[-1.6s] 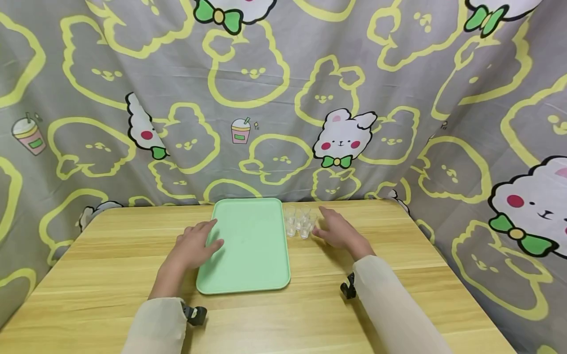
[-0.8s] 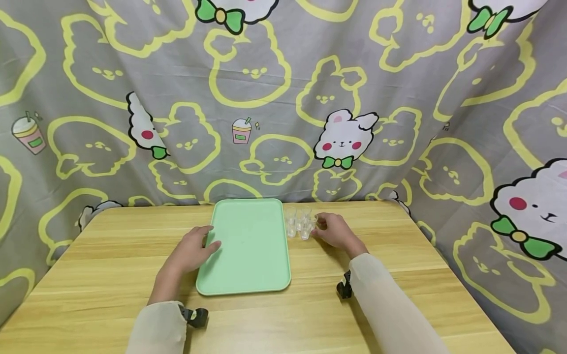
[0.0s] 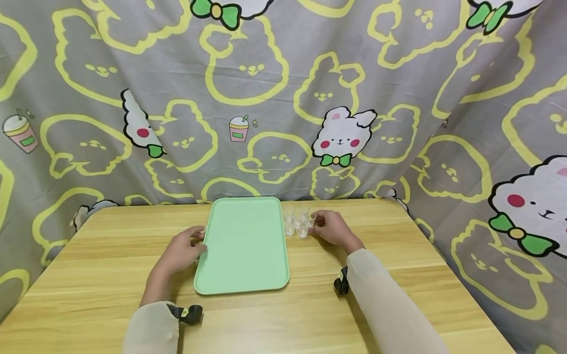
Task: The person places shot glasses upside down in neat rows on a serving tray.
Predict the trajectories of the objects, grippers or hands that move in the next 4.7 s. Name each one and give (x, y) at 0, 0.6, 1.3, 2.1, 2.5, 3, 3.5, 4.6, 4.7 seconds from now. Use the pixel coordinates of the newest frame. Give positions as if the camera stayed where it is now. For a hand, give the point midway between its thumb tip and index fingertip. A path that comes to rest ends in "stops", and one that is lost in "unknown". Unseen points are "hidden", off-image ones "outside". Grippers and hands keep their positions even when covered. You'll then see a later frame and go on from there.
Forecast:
clear shot glass: (313, 222) (312, 223) (314, 220) (302, 193) (282, 194) (261, 203) (238, 211) (221, 219) (220, 219)
right hand: (310, 225) (309, 225) (314, 224) (304, 199) (285, 198) (260, 206) (231, 211) (214, 215) (215, 215)

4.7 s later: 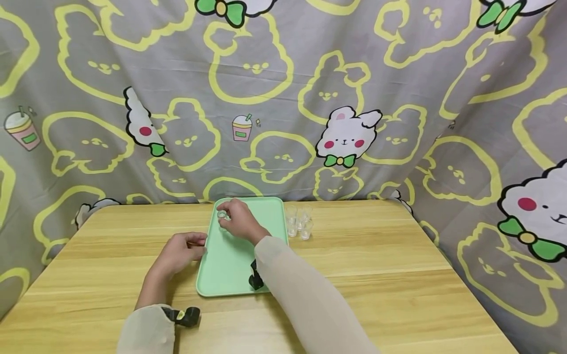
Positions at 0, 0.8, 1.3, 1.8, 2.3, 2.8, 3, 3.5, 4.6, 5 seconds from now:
right hand: (217, 215) (218, 219) (227, 207) (252, 193) (288, 190) (309, 196) (313, 201) (313, 211) (308, 217) (307, 218)

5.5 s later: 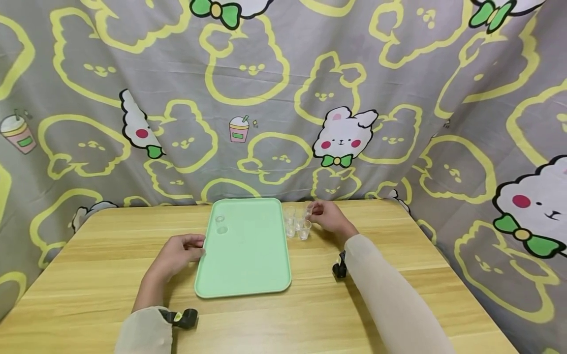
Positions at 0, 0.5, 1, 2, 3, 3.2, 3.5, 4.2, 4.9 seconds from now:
clear shot glass: (309, 211) (314, 198) (304, 187) (256, 195) (242, 209) (239, 213) (238, 219) (234, 223) (232, 223)
right hand: (308, 215) (313, 201) (304, 191) (258, 196) (241, 210) (238, 212) (234, 217) (230, 220) (230, 220)

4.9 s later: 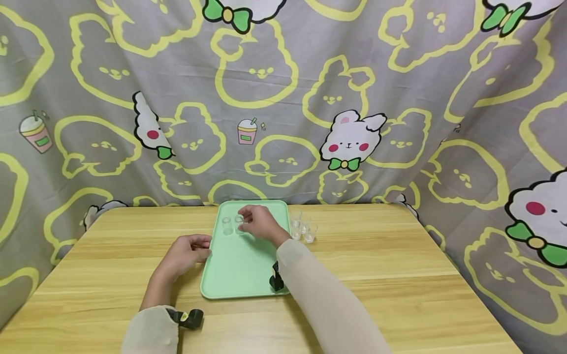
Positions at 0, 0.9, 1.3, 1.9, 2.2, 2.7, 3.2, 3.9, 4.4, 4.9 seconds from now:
clear shot glass: (311, 233) (311, 233) (311, 233) (311, 233) (311, 233) (311, 233) (311, 233) (311, 233) (313, 231) (323, 219)
right hand: (237, 221) (262, 205) (279, 209) (302, 217) (310, 222) (318, 230) (315, 234) (310, 240) (313, 240) (321, 227)

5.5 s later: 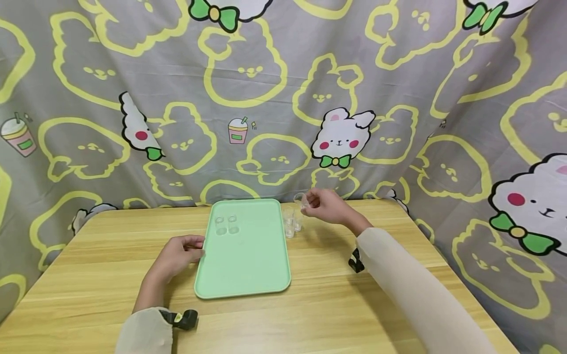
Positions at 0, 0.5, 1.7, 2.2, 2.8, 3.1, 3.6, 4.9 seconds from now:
clear shot glass: (302, 201) (284, 197) (262, 201) (257, 208) (250, 218) (248, 221) stops
right hand: (304, 209) (286, 202) (263, 203) (252, 207) (247, 215) (245, 217) (242, 219) (247, 212)

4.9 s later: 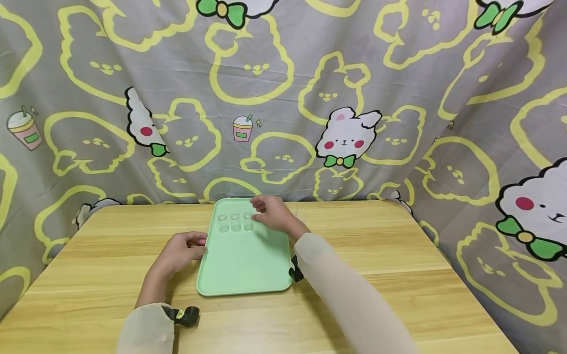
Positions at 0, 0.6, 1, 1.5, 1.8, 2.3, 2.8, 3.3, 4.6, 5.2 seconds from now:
clear shot glass: (300, 224) (300, 224) (300, 224) (300, 224) (300, 224) (300, 224) (300, 223) (301, 221) (307, 205) (292, 198)
right hand: (250, 210) (278, 200) (293, 205) (303, 214) (307, 215) (306, 220) (304, 223) (299, 226) (305, 213) (292, 205)

